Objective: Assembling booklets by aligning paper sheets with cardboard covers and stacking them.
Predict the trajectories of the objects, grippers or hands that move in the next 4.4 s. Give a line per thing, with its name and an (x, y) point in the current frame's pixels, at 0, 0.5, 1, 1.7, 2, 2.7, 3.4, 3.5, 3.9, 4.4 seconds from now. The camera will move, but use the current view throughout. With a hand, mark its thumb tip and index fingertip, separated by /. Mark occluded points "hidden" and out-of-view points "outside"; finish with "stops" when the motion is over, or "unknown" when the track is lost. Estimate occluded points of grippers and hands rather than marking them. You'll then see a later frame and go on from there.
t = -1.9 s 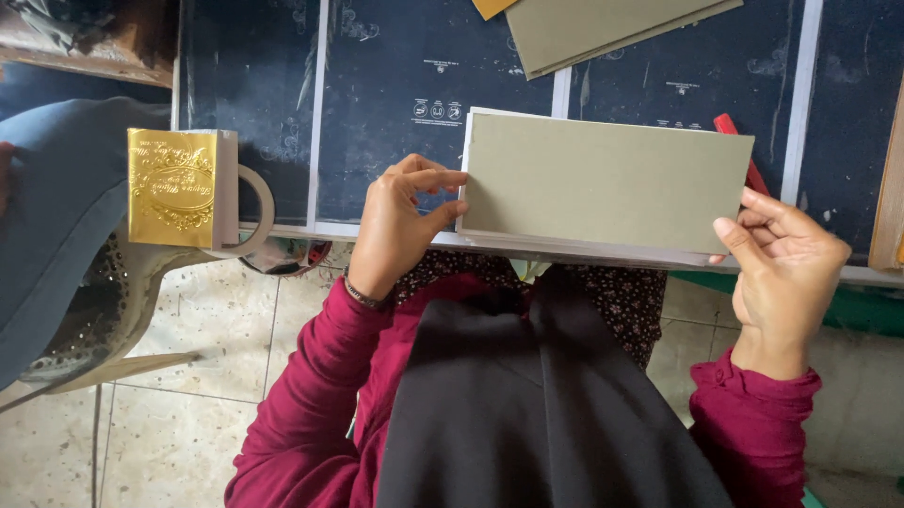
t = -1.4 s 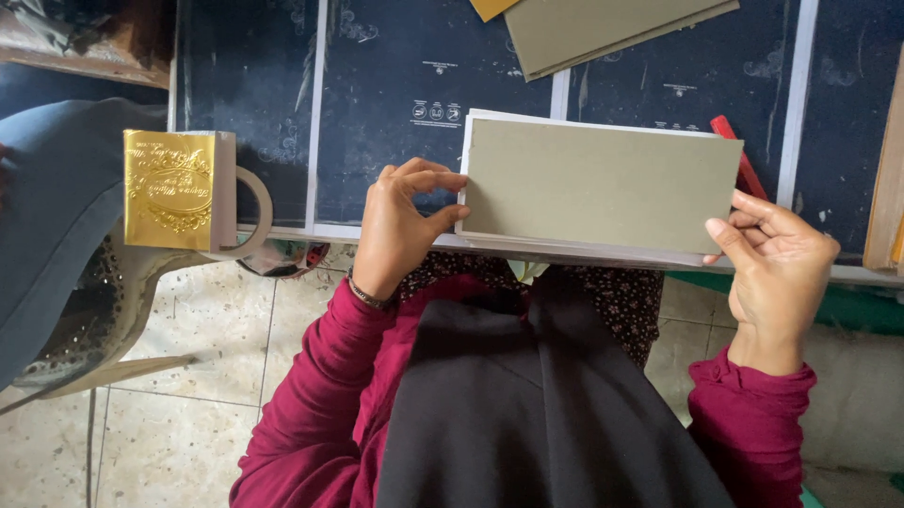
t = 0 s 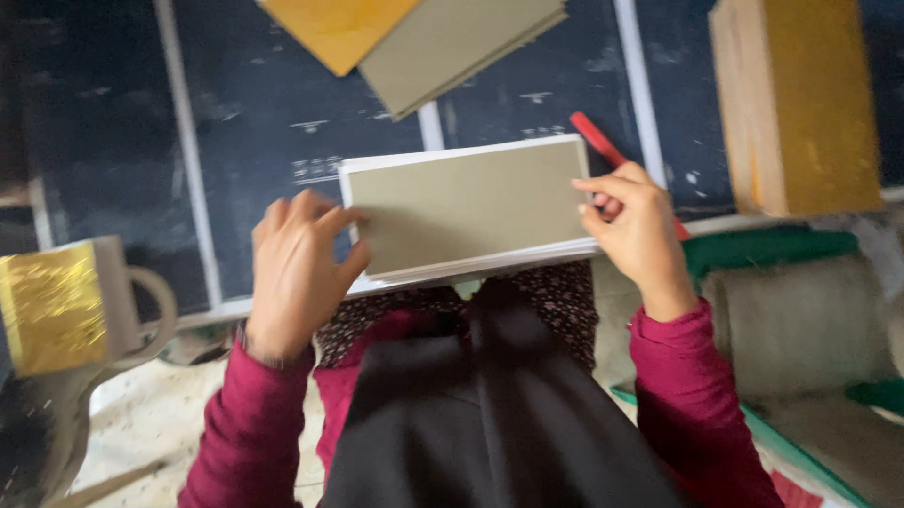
grey cardboard sheet: (459, 40) (459, 40) (459, 40) (459, 40) (459, 40) (459, 40) (459, 40) (459, 40) (448, 23) (473, 103)
gold cover sheet with white back: (339, 25) (347, 15) (266, 84) (15, 135) outside (472, 191) (467, 200) stops
left hand: (361, 241)/(364, 220) (330, 58)/(329, 62) (201, 188)/(190, 194) outside outside (321, 155)/(325, 160) (366, 108)/(359, 93) (392, 97)/(375, 110) (382, 74)/(361, 86) (348, 162)/(331, 137)
right hand: (587, 206)/(573, 181) (627, 198)/(627, 183) (497, 232)/(488, 211) (286, 266)/(282, 275) (282, 219)/(274, 217) (589, 164)/(611, 126) (574, 71)/(576, 47) (560, 33)/(564, 4) (538, 1)/outside (603, 128)/(619, 101)

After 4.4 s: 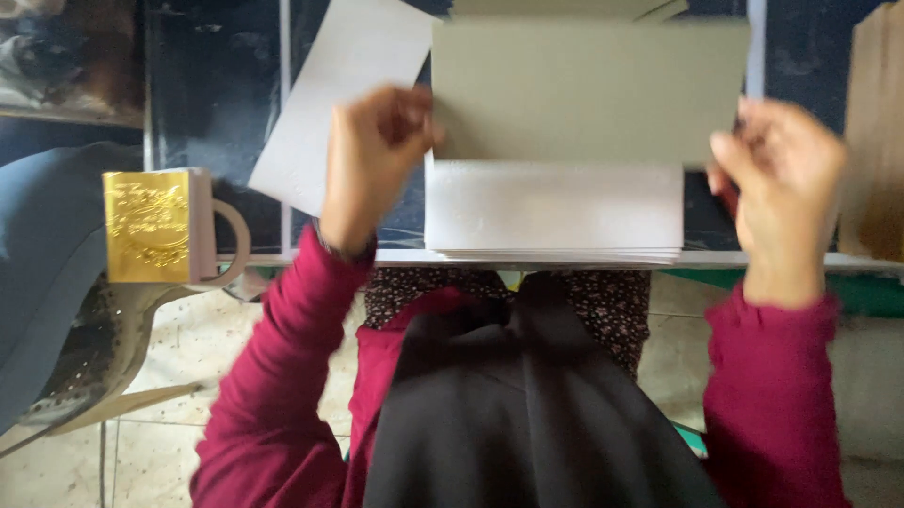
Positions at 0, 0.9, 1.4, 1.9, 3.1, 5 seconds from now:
grey cardboard sheet: (589, 90) (560, 190) (554, 194) (553, 195) (551, 193) hidden
gold cover sheet with white back: (343, 99) (343, 99) (343, 99) (343, 99) (446, 104) (552, 194)
left hand: (444, 133)/(434, 106) (439, 227)/(430, 196) (436, 231)/(426, 202) (434, 230)/(425, 206) (423, 183)/(361, 62) (521, 256)/(524, 127)
right hand: (715, 137)/(740, 111) (672, 218)/(696, 183) (667, 217)/(679, 195) (666, 217)/(680, 189) (661, 202)/(606, 165) unknown

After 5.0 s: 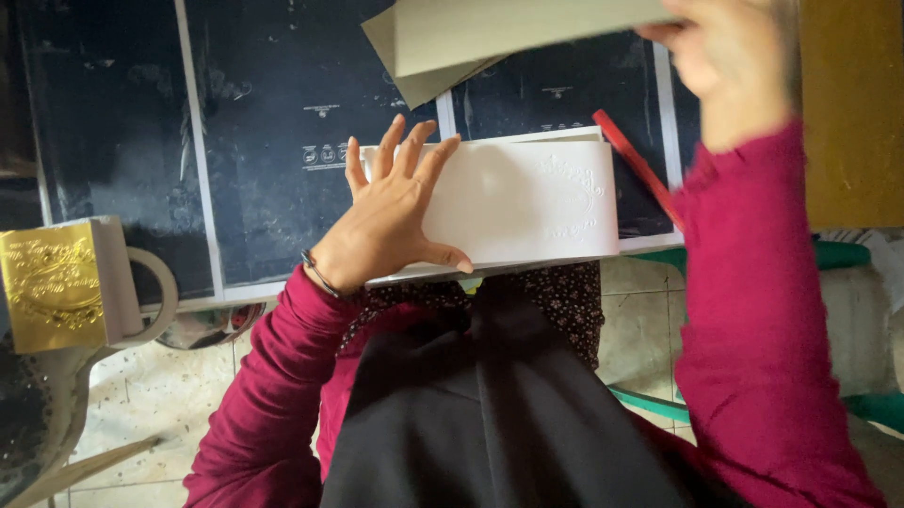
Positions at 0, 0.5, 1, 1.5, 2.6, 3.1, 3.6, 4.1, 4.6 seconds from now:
grey cardboard sheet: hidden (519, 188) (505, 202) (507, 203) (497, 208) stops
small bunch of grey cardboard sheets: (431, 73) (431, 73) (431, 73) (431, 73) (431, 73) (431, 73) (431, 73) (489, 6) (551, 3)
left hand: (471, 268)/(456, 140) (387, 215)/(373, 195) (385, 235)/(375, 213) (387, 237)/(377, 214) (384, 245)/(379, 211) (385, 231)/(359, 187) (385, 140)/(340, 76) (425, 92)/outside (518, 38)/(497, 9)

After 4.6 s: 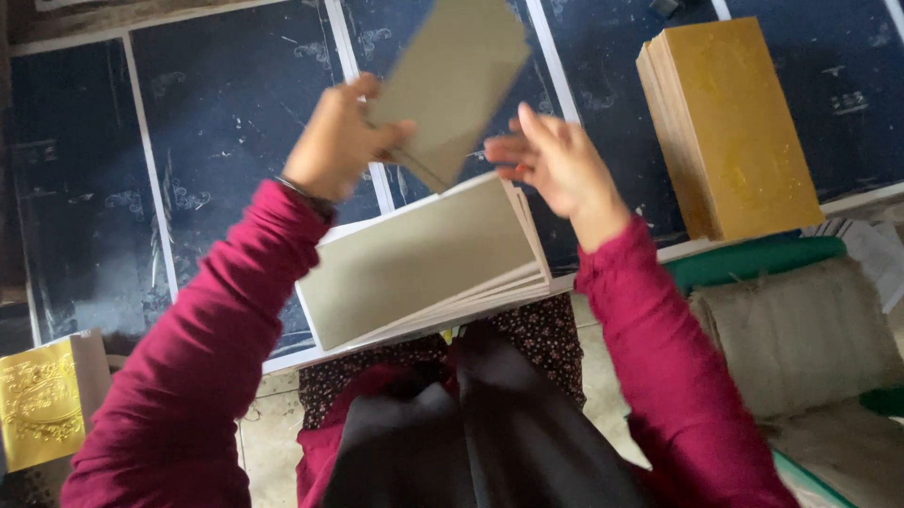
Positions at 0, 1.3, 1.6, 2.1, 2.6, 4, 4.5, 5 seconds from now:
grey cardboard sheet: (417, 264) (432, 254) (433, 254) (448, 274) hidden (365, 54) stops
small bunch of grey cardboard sheets: (452, 85) (582, 77) stops
stack of white covers and grey boards: (424, 272) (436, 260) (438, 258) (455, 260) (442, 249) (385, 99) stops
thick stack of gold covers: (732, 130) (732, 130) (732, 130) (732, 130) (732, 130) (732, 130) (736, 142) (800, 190)
left hand: (413, 124)/(394, 103) (372, 262)/(330, 254) (365, 259)/(318, 239) (354, 295)/(298, 233) (361, 304)/(307, 216) unknown
right hand: (524, 115)/(508, 123) (524, 226)/(530, 221) (527, 226)/(531, 220) (535, 243)/(550, 217) (501, 277)/(530, 190) (781, 248)/(749, 246) (819, 247)/(759, 241) (839, 273)/(862, 252)

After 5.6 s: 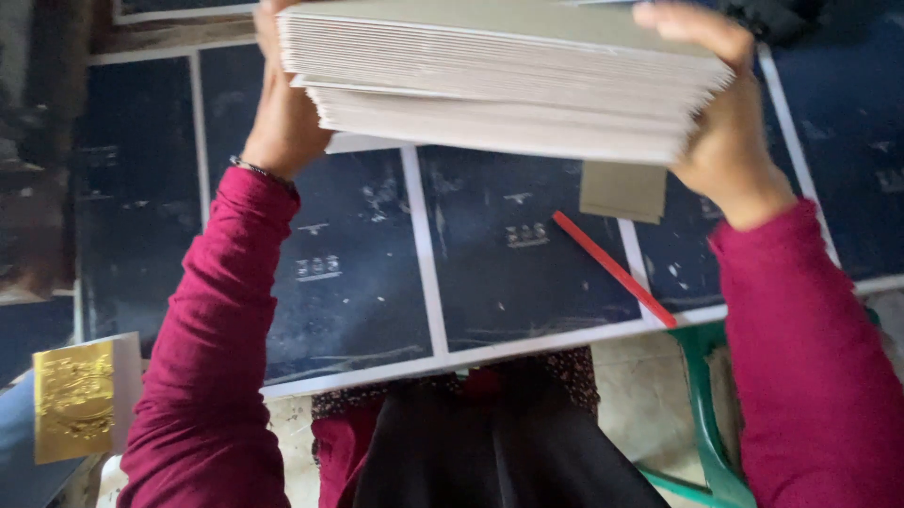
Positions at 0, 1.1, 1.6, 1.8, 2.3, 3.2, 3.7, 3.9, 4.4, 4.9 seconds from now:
thick stack of gold covers: (508, 82) (419, 107) (419, 107) (419, 107) (419, 107) (419, 107) (419, 107) (419, 107) hidden hidden
white-edged cover with grey board: hidden (417, 84) (465, 294) (468, 299) (469, 303) (469, 303) (469, 303) (469, 303) (469, 303) hidden
white paper sheet: hidden hidden hidden (223, 275) (223, 275) (223, 275) (221, 261) (183, 295) (254, 366) (475, 304)
left hand: (360, 65)/(326, 4) (387, 121)/(387, 119) (459, 365)/(446, 339) (463, 371)/(448, 352) (226, 360)/(225, 336) (264, 363)/(218, 334) (232, 363)/(215, 353) (163, 369)/(155, 371) (173, 405)/(127, 414) (368, 331)/(358, 332)
right hand: (623, 104)/(669, 29) (560, 273)/(556, 260) (562, 259)/(553, 251) (559, 261)/(554, 257) (560, 267)/(558, 257) (346, 353)/(336, 297) (302, 342)/(306, 299) (320, 320)/(315, 284) (422, 306)/(437, 290) (581, 300)/(592, 296)

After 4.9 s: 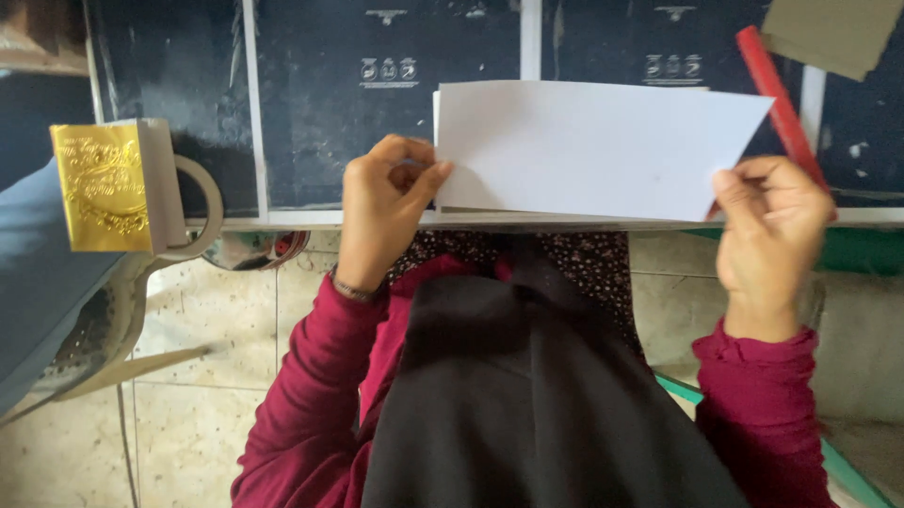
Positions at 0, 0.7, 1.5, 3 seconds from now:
white paper sheet: (593, 150) (577, 147) (569, 152) (576, 140)
left hand: (448, 166)/(435, 165) (447, 182)/(435, 186) (449, 179)/(436, 172) (460, 187)/(468, 130)
right hand: (717, 174)/(734, 171) (697, 160)/(710, 158) (688, 162)/(697, 166) (692, 169)/(696, 132)

